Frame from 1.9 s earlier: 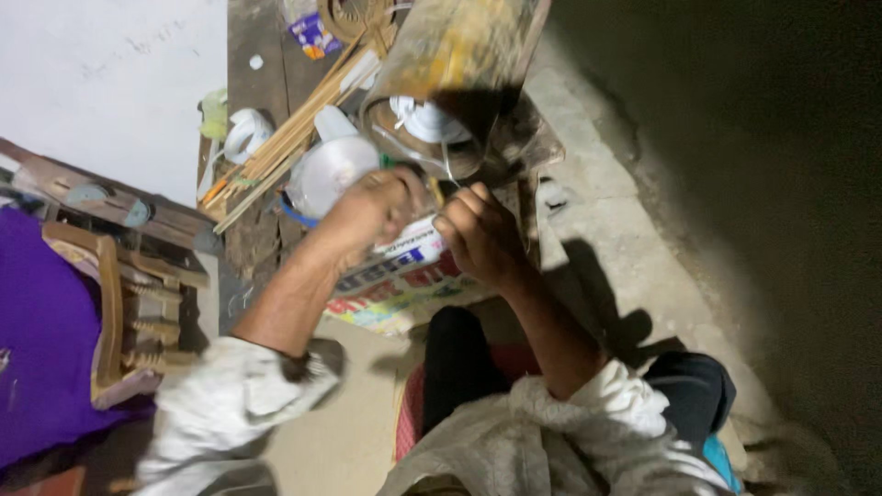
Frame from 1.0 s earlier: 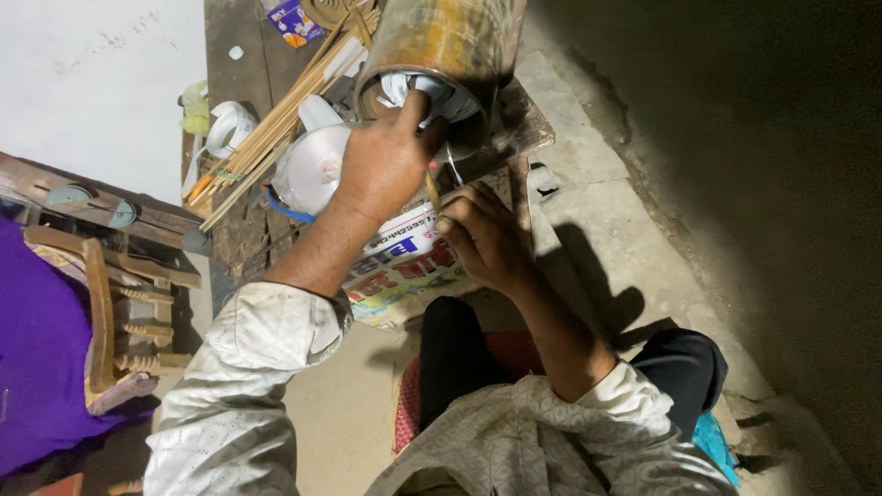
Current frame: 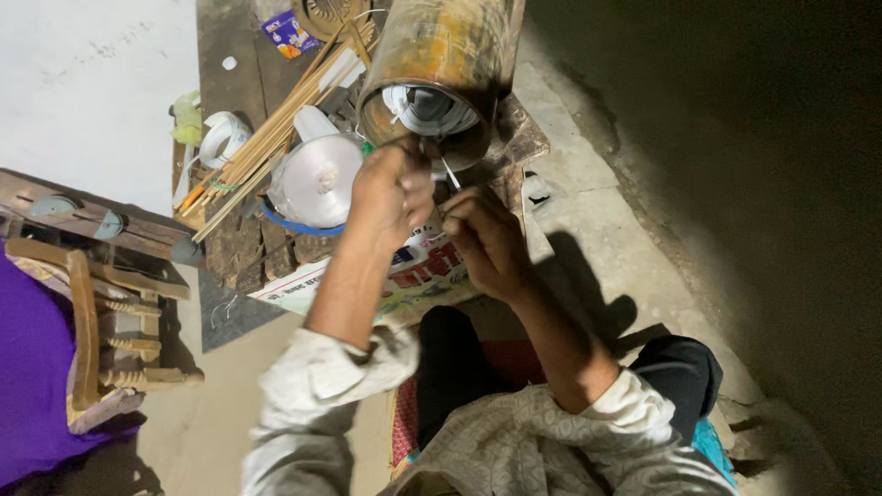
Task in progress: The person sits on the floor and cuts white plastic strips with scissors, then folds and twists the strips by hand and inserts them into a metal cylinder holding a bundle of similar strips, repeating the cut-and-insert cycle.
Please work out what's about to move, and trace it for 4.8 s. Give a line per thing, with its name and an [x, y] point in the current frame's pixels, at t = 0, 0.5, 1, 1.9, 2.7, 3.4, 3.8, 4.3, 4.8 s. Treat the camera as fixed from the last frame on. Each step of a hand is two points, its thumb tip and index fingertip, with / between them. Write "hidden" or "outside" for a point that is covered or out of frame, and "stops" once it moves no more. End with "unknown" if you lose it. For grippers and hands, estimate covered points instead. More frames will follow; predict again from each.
thin white plastic strip: [451, 174] [457, 197] [453, 190] [498, 179] [463, 170] [479, 170] [487, 209] [480, 186] [474, 190]
left hand: [407, 148]/[426, 155] [406, 100]/[422, 107] [431, 105]/[436, 97] [456, 221]/[468, 206] [440, 232]/[433, 215] [423, 160]/[440, 167] [418, 149]/[436, 145] [452, 205]/[453, 188] [457, 148]/[454, 140]
right hand: [449, 222]/[457, 222] [459, 234]/[466, 240] [467, 231]/[466, 241] [487, 217]/[475, 170] [461, 201]/[469, 193] [504, 178]/[515, 181] [520, 214]/[545, 235] [550, 200]/[532, 234] [500, 207]/[490, 222]

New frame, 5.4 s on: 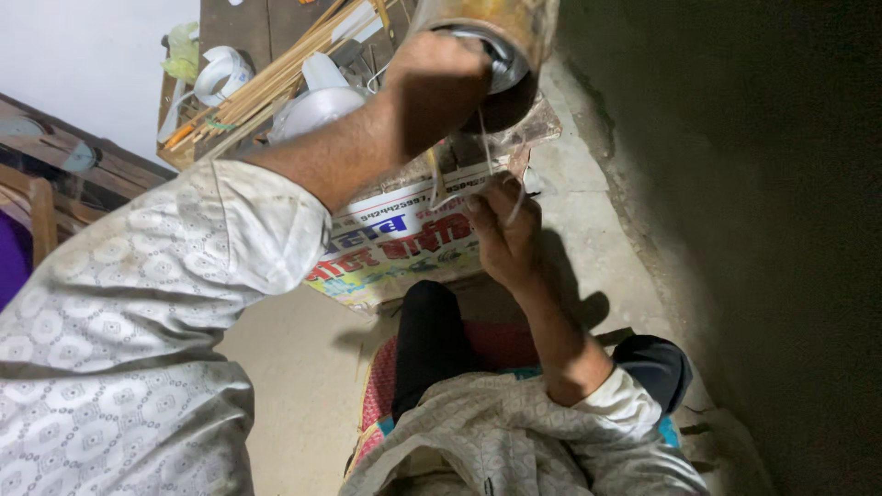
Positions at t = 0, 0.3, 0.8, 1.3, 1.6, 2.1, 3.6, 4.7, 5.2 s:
thin white plastic strip: [491, 168] [471, 163] [467, 166] [504, 217] [515, 277] [464, 75] [453, 130] stops
left hand: [466, 102]/[449, 80] [447, 82]/[441, 83] [441, 78]/[440, 83] [407, 73]/[408, 54] [434, 131]/[423, 97] [466, 148]/[431, 89] [393, 174]/[391, 164] [415, 138]/[408, 112] [402, 119]/[404, 111]
right hand: [472, 198]/[481, 212] [445, 193]/[458, 207] [433, 199]/[448, 212] [516, 254]/[523, 240] [559, 261]/[577, 235] [484, 149]/[475, 86] [573, 273]/[585, 254] [531, 318]/[527, 304] [526, 329]/[524, 312]

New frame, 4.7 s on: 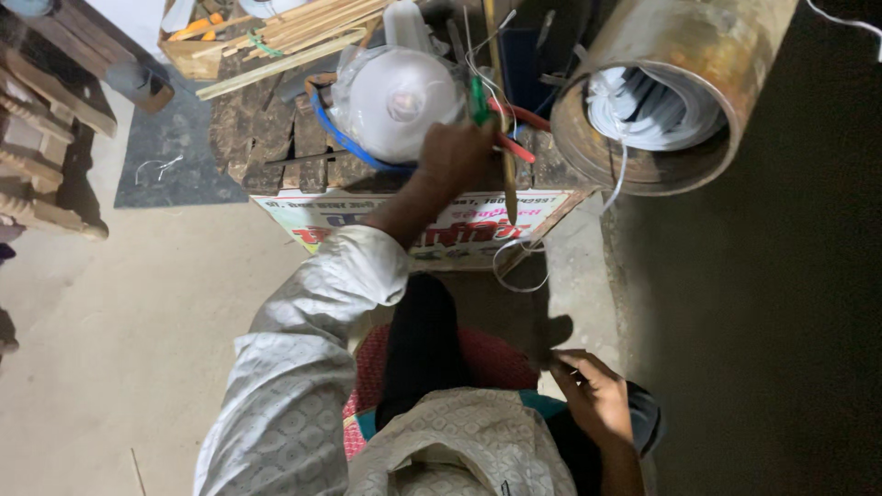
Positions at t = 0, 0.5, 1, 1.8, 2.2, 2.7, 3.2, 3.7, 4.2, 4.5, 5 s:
knife with wooden handle: hidden hidden hidden [467, 161] [537, 231] [661, 323] [672, 289] [734, 270] [692, 230] stops
thin white plastic strip: [615, 193] [615, 193] [615, 193] [615, 193] [615, 193] [615, 193] [609, 185] [595, 182] [588, 185] stops
left hand: [489, 143]/[491, 112] [492, 124]/[491, 113] [517, 139]/[497, 130] [430, 295]/[422, 257] [506, 327]/[509, 315] [583, 149]/[633, 78] [624, 220]/[588, 171] [579, 202]/[583, 174] [569, 206]/[582, 191] [574, 214]/[583, 192] [574, 214]/[582, 194]
right hand: [557, 369]/[557, 353] [548, 377]/[550, 359] [544, 380]/[545, 362] [511, 331]/[511, 299] [528, 328]/[525, 311] [618, 376]/[613, 358] [652, 364]/[649, 346] [777, 377]/[794, 345] [781, 357]/[779, 291] [796, 392]/[787, 288] [780, 403]/[775, 282]

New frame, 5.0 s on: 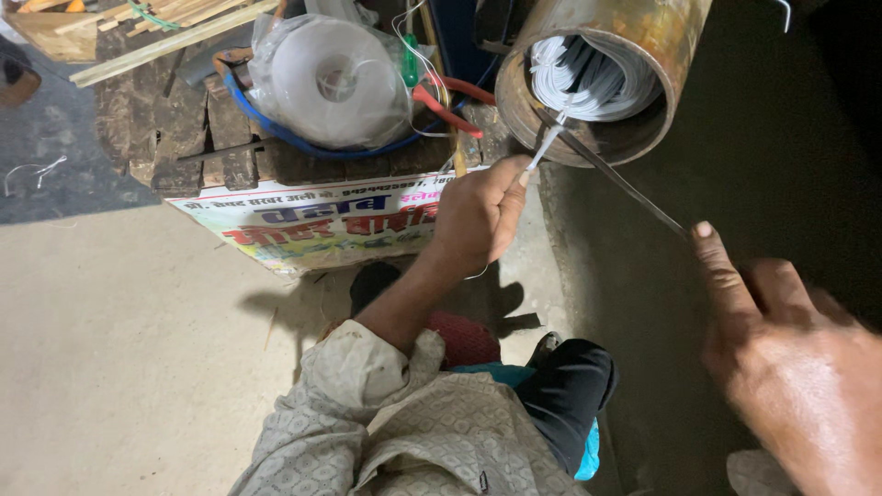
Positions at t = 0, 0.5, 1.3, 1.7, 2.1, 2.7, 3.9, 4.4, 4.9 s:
rusty metal cylinder with white windings: [601, 62] [601, 62] [601, 62] [601, 62] [601, 62] [601, 62] [601, 62] [631, 2] outside
knife with wooden handle: [630, 189] [622, 191] [536, 175] [525, 129] [526, 118] [386, 54] [349, 40] stops
thin white plastic strip: [537, 154] [539, 168] [410, 233] [405, 243] [392, 249] [414, 264] [549, 228] [662, 253] [621, 241]
left hand: [526, 183]/[532, 162] [511, 187]/[520, 171] [396, 247]/[399, 239] [394, 254]/[394, 248] [389, 258]/[388, 253] [410, 274]/[407, 266] [433, 218]/[424, 193] [534, 104]/[526, 54] [514, 136]/[518, 97]
right hand: [718, 334]/[709, 229] [711, 328]/[692, 237] [574, 242]/[574, 210] [534, 154]/[536, 130] [538, 135]/[537, 109] [423, 108]/[417, 70] [554, 246]/[578, 215] [593, 87]/[663, 34] [601, 59]/[607, 55]

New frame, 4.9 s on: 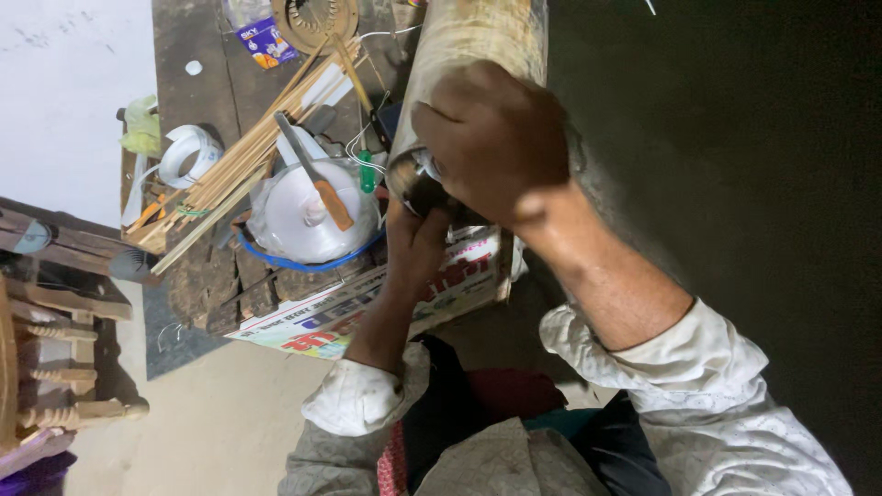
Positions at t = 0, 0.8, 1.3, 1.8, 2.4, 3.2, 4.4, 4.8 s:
rusty metal cylinder with white windings: [475, 62] [486, 122] [475, 124] [477, 130] [502, 119] [487, 135] stops
thin white plastic strip: [503, 288] [500, 277] [567, 169] [536, 213] [515, 222] [587, 336] [496, 335] [531, 348]
left hand: [444, 206]/[435, 174] [428, 197]/[433, 87] [462, 206]/[395, 133] [461, 206]/[393, 145] [473, 202]/[420, 102] [392, 352]/[387, 299] [372, 156]/[367, 147] [318, 108]/[311, 98]
right hand: [443, 138]/[444, 134] [540, 160]/[581, 131] [518, 156]/[558, 108] [550, 126]/[551, 96] [576, 127]/[600, 97] [591, 293]/[596, 278] [540, 362]/[530, 343] [605, 370]/[597, 352]

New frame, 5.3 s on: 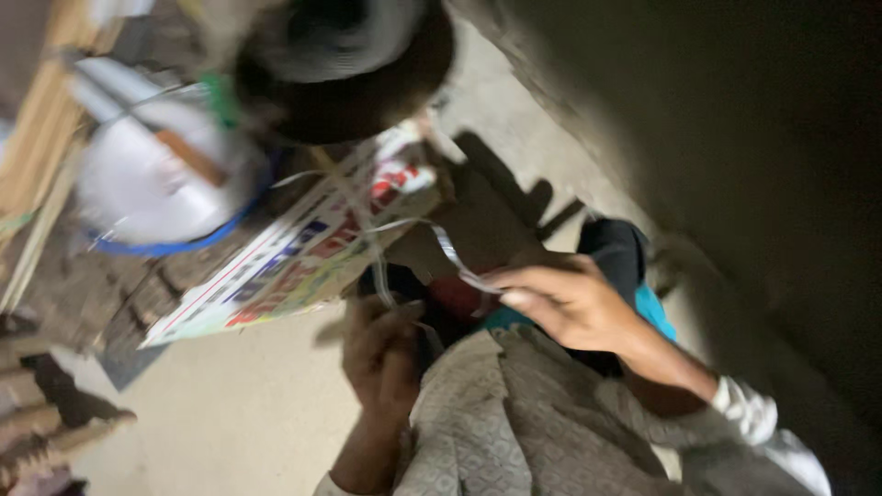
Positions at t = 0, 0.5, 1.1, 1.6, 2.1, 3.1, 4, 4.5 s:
thin white plastic strip: [452, 255] [533, 333] [571, 288] [582, 281] [508, 348] [524, 267] [538, 215] [465, 264]
thin white wire piece: [378, 262] hidden hidden hidden hidden [498, 360] [439, 192] [447, 191]
left hand: [403, 328]/[411, 305] [512, 342]/[520, 329] [574, 309]/[580, 304] [590, 310]/[594, 307] [549, 307]/[551, 303] [477, 299]/[481, 296] [411, 227]/[426, 228] [407, 235]/[421, 239]
right hand: [514, 300]/[497, 285] [665, 400]/[638, 331] outside outside unknown

